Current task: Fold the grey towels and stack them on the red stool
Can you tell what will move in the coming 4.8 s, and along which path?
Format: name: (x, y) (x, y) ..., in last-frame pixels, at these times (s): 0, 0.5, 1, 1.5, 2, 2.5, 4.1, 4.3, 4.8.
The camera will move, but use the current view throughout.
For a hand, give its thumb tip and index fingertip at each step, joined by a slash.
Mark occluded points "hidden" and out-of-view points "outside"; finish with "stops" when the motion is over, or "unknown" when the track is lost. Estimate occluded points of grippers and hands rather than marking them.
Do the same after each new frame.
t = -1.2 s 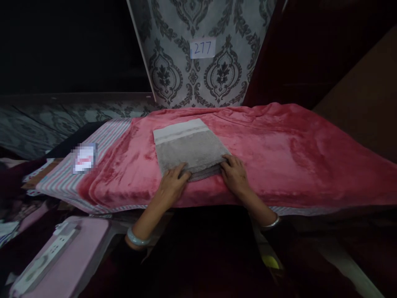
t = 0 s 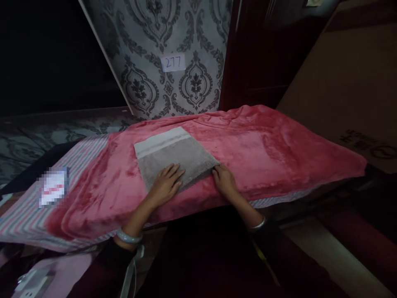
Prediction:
left hand: (180, 181)/(184, 170) (173, 160)/(178, 156) (169, 134)/(166, 137) (169, 131)/(168, 132) (169, 131)/(168, 132) (163, 136)/(163, 133) (154, 139)/(153, 138) (155, 139)/(155, 134) (188, 182)/(193, 168)
right hand: (214, 171)/(210, 171) (210, 168)/(210, 168) (205, 163)/(205, 162) (205, 168)/(205, 164) (206, 165)/(207, 162) (200, 175)/(202, 176) (169, 189)/(173, 195) (172, 190)/(176, 191) (220, 171)/(214, 166)

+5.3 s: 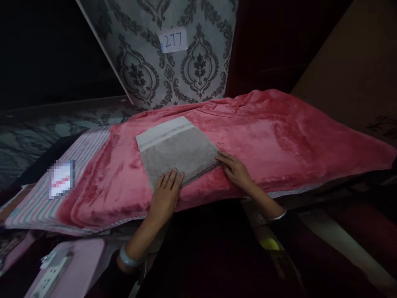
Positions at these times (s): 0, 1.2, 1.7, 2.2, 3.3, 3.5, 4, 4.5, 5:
folded grey towel with white band: (176, 151) (177, 155) (194, 155) (193, 154) (193, 150) (189, 149) stops
right hand: (225, 166)/(214, 156) (193, 138)/(192, 136) (219, 147)/(217, 143) (210, 132)/(209, 132) (224, 161)/(225, 153) (223, 155)/(222, 145) (200, 162)/(197, 151) (206, 165)/(205, 153) (168, 162)/(160, 155)

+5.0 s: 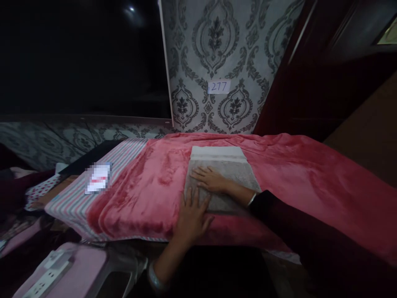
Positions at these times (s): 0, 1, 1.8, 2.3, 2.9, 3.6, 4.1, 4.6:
left hand: (211, 216)/(210, 195) (207, 217)/(207, 199) (235, 226)/(239, 203) (231, 224)/(236, 205) (254, 221)/(255, 200) (261, 228)/(261, 204) (258, 216)/(260, 204) (220, 173)/(216, 161)
right hand: (197, 184)/(189, 175) (190, 154)/(188, 150) (214, 164)/(209, 157) (219, 150)/(216, 146) (236, 179)/(228, 168) (231, 152)/(227, 148) (238, 167)/(236, 159) (228, 170)/(230, 161)

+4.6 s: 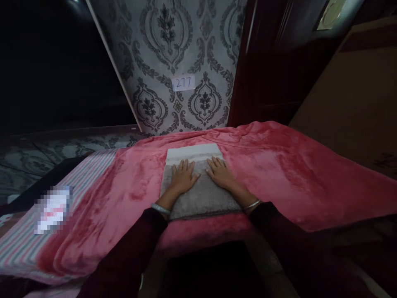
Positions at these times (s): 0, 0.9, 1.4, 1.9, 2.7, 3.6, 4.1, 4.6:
folded grey towel with white band: (198, 178) (198, 178) (198, 178) (198, 178) (200, 180) (223, 208) (223, 211) (210, 178)
left hand: (198, 175)/(193, 163) (177, 187)/(176, 175) (196, 206)/(196, 189) (171, 219)/(170, 201) (187, 212)/(195, 204) (194, 167)/(192, 166) (200, 163)/(195, 163) (170, 153)/(166, 156)
right hand: (206, 171)/(207, 161) (218, 181)/(216, 171) (208, 200)/(204, 186) (237, 198)/(233, 185) (218, 199)/(217, 192) (263, 219)/(260, 214) (262, 221)/(256, 211) (252, 167)/(249, 162)

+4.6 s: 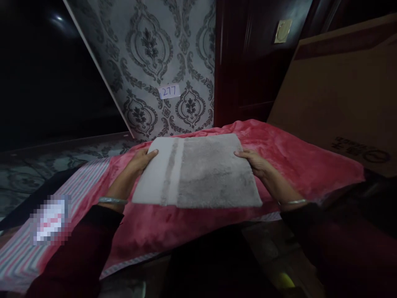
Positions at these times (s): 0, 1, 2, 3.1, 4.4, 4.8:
folded grey towel with white band: (197, 171) (193, 184) stops
left hand: (161, 154)/(158, 158) (183, 173)/(181, 165) (178, 191)/(177, 178) (170, 173)/(169, 166) stops
right hand: (232, 158)/(230, 155) (190, 170)/(191, 161) (186, 194)/(188, 179) (175, 170)/(173, 162) (187, 202)/(189, 185) (230, 189)/(232, 174)

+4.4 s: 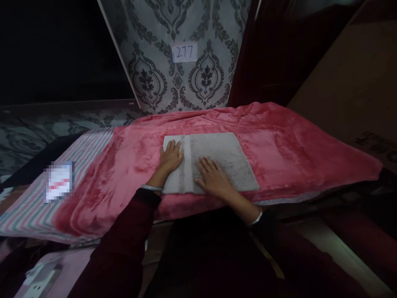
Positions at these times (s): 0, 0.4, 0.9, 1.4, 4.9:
left hand: (181, 152)/(179, 142) (180, 151)/(178, 143) (164, 148)/(158, 145) (164, 151)/(162, 144) (168, 169)/(163, 166)
right hand: (194, 179)/(197, 163) (239, 171)/(242, 158) (236, 148)/(234, 145) (233, 148)/(232, 148) (238, 160)/(241, 166)

